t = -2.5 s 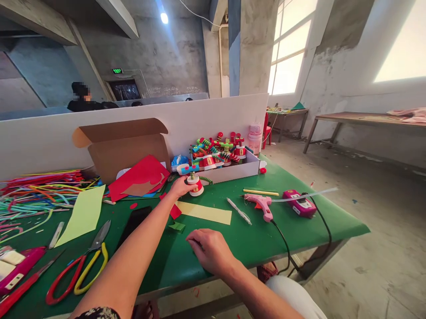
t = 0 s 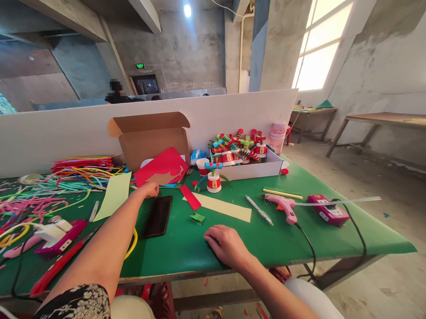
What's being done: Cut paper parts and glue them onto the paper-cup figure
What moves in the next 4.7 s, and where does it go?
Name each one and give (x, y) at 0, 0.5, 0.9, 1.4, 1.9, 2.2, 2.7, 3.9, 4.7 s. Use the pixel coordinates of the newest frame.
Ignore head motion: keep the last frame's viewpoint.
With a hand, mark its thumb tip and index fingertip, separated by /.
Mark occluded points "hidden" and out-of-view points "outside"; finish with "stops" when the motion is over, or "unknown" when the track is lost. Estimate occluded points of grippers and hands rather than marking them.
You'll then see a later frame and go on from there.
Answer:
small red paper circle: (178, 201) (195, 207) (208, 214) (204, 220) (206, 214) (211, 216) (209, 214) (200, 210) (208, 222)
pink hot glue gun: (284, 205) (284, 205) (284, 205) (284, 205) (284, 205) (284, 205) (284, 205) (287, 197) (247, 161)
left hand: (160, 195)/(158, 193) (194, 202)/(195, 203) (212, 211)/(212, 211) (205, 211)/(207, 210) (211, 213)/(208, 215) (207, 209)/(207, 213) (211, 213)/(209, 216) (203, 210)/(200, 210) (203, 181)/(203, 177)
right hand: (206, 236)/(204, 242) (209, 216)/(205, 217) (218, 204)/(212, 215) (210, 216)/(212, 218) (215, 207)/(214, 212) (213, 211)/(217, 214) (215, 208)/(214, 215) (282, 196)/(286, 201) (242, 162)/(245, 169)

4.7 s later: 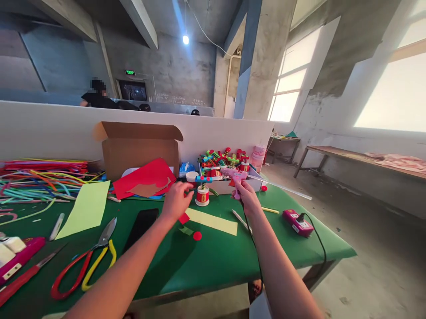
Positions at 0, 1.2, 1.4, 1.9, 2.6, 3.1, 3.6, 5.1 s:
pink hot glue gun: (236, 177) (225, 179) (224, 179) (222, 179) (221, 180) (221, 180) (221, 180) (233, 181)
left hand: (196, 193)/(196, 190) (206, 182)/(207, 177) (206, 181)/(206, 176) (206, 182)/(206, 176) (206, 182)/(206, 176) (207, 182)/(207, 176) (206, 183)/(207, 176) (206, 179)/(202, 171)
right hand: (233, 178)/(234, 184) (225, 184)/(226, 187) (224, 186)/(225, 189) (223, 186)/(223, 187) (222, 187)/(221, 184) (223, 187)/(222, 185) (223, 187)/(222, 186) (231, 183)/(231, 185)

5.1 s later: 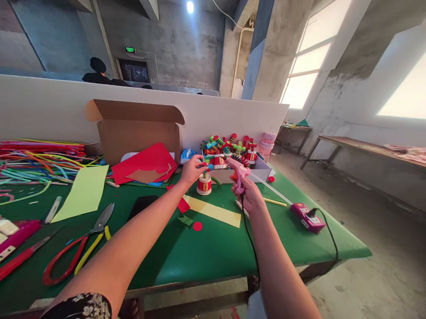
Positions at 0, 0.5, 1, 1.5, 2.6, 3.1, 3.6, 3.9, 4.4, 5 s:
small red paper circle: (198, 226) (198, 226) (198, 226) (198, 226) (198, 202) (205, 157) (211, 159) (211, 161) stops
pink hot glue gun: (239, 170) (271, 188) (269, 205) (271, 208) stops
left hand: (208, 167)/(204, 159) (208, 165)/(204, 156) (210, 163)/(208, 154) (215, 168)/(211, 156) (198, 204)/(201, 199) (210, 157)/(204, 155) (212, 158)/(208, 159) stops
right hand: (237, 172)/(236, 175) (266, 191)/(267, 200) (264, 206)/(269, 212) (213, 174)/(215, 162) (205, 170)/(204, 167) (206, 168)/(204, 167) (208, 167)/(207, 165) stops

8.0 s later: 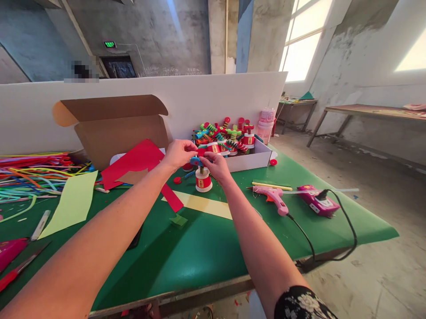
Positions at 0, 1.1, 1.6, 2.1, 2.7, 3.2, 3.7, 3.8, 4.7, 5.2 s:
left hand: (199, 152)/(197, 152) (199, 153)/(199, 153) (200, 153)/(200, 153) (199, 153)/(201, 150) (182, 172)/(180, 159) (196, 227)/(210, 223) (215, 234)/(222, 236) (218, 236)/(224, 237) (172, 155)/(176, 151) (189, 146)/(192, 144)
right hand: (199, 156)/(199, 157) (199, 157)/(198, 157) (199, 157)/(198, 156) (199, 158)/(198, 154) (212, 145)/(206, 153) (240, 138)/(221, 146) (208, 198)/(207, 201) (212, 207)/(211, 214) (201, 157)/(209, 152) (196, 156)/(196, 153)

